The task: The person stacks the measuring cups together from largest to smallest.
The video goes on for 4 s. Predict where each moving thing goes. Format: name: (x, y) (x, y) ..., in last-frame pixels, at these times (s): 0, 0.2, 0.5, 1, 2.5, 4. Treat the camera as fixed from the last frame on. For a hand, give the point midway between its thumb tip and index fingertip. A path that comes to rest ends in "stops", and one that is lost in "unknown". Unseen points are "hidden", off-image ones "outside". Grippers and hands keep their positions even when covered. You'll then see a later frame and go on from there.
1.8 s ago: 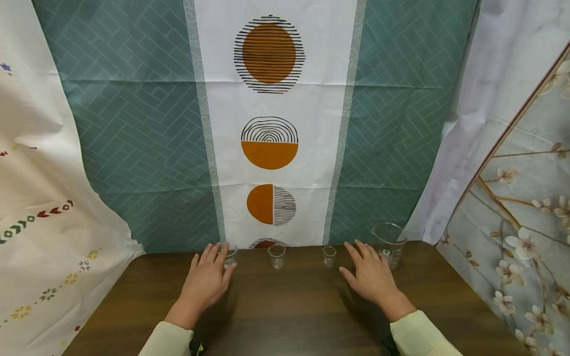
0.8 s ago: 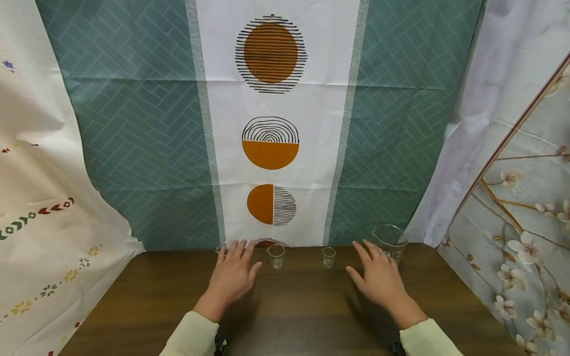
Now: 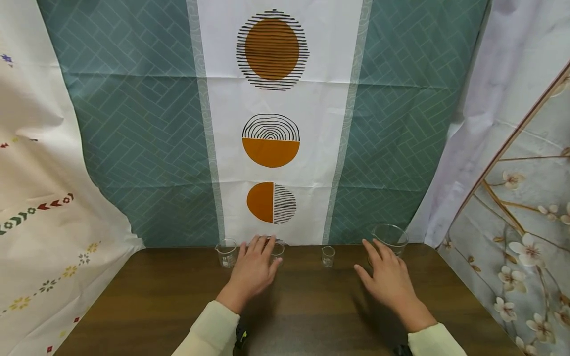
left hand: (276, 249) (280, 249) (285, 249) (296, 251) (323, 253) (345, 250)
right hand: (358, 253) (360, 253) (364, 253) (369, 253) (388, 251) (400, 253)

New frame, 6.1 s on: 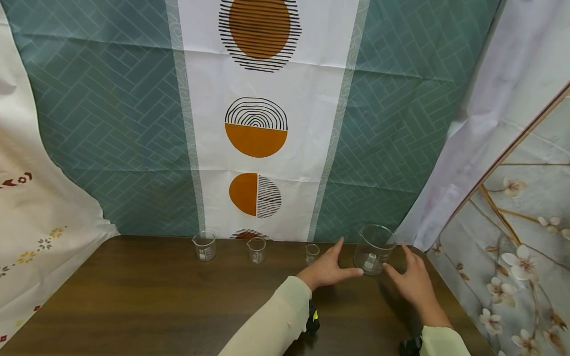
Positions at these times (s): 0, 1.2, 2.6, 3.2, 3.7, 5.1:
large clear glass beaker: (373, 249) (375, 249) (375, 249) (374, 250) (371, 249) (351, 252)
left hand: (349, 253) (357, 247) (368, 244) (369, 244) (366, 243) (346, 246)
right hand: (392, 256) (386, 248) (381, 243) (382, 244) (380, 243) (361, 247)

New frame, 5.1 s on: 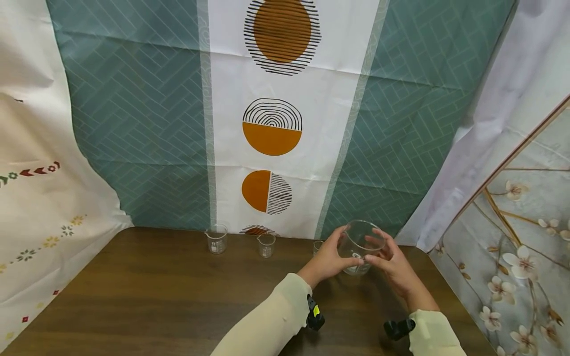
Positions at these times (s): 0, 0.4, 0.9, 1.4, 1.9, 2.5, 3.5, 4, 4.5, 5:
large clear glass beaker: (359, 248) (353, 250) (339, 252) (328, 254) (318, 256) (304, 260) (281, 266) (269, 270) (257, 276) (248, 281)
left hand: (354, 242) (347, 244) (334, 245) (322, 246) (311, 248) (299, 252) (278, 257) (268, 262) (259, 269) (249, 273)
right hand: (369, 243) (363, 245) (350, 246) (339, 248) (327, 249) (313, 253) (289, 258) (276, 263) (264, 270) (254, 274)

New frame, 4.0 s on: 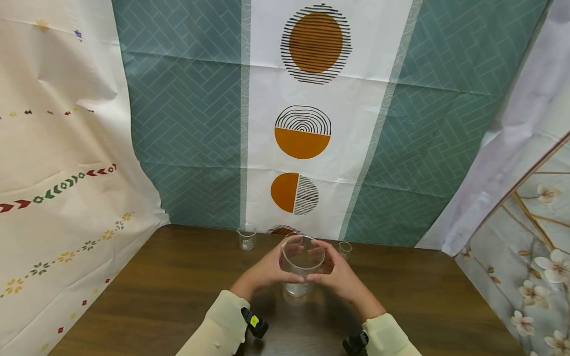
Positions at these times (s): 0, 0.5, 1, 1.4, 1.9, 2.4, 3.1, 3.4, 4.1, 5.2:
large clear glass beaker: (301, 265) (290, 271) (282, 275) (277, 277) (268, 279) (265, 281) stops
left hand: (300, 257) (291, 264) (282, 267) (277, 269) (269, 272) (267, 272) stops
right hand: (307, 259) (296, 265) (286, 268) (281, 270) (273, 271) (270, 273) (270, 275) (271, 277) stops

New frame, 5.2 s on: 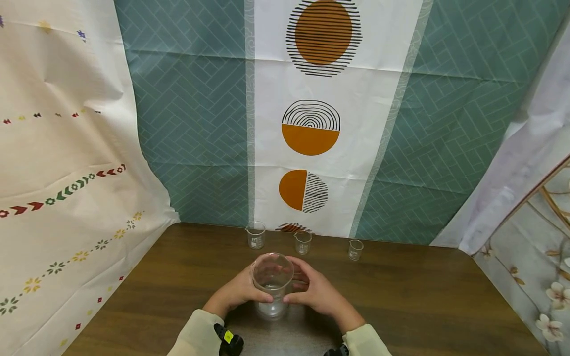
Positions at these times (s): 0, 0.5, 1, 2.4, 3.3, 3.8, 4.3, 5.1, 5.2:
right hand: (282, 277) (290, 272) (290, 262) (281, 244) (274, 241) (270, 240) (266, 237) (262, 232) (262, 232)

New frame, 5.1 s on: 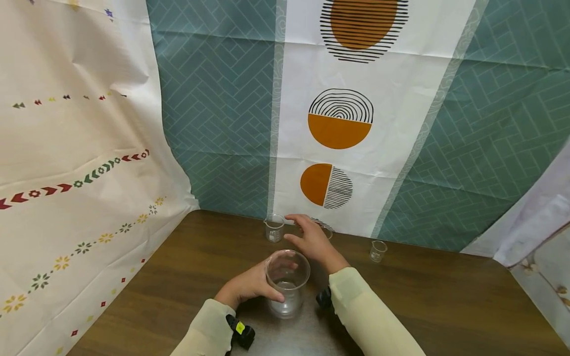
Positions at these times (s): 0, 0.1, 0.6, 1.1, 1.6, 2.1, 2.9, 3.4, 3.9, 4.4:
right hand: (282, 227) (282, 227) (278, 223) (274, 221) (271, 219) (266, 222) (263, 223) (262, 224) (264, 226) (268, 224)

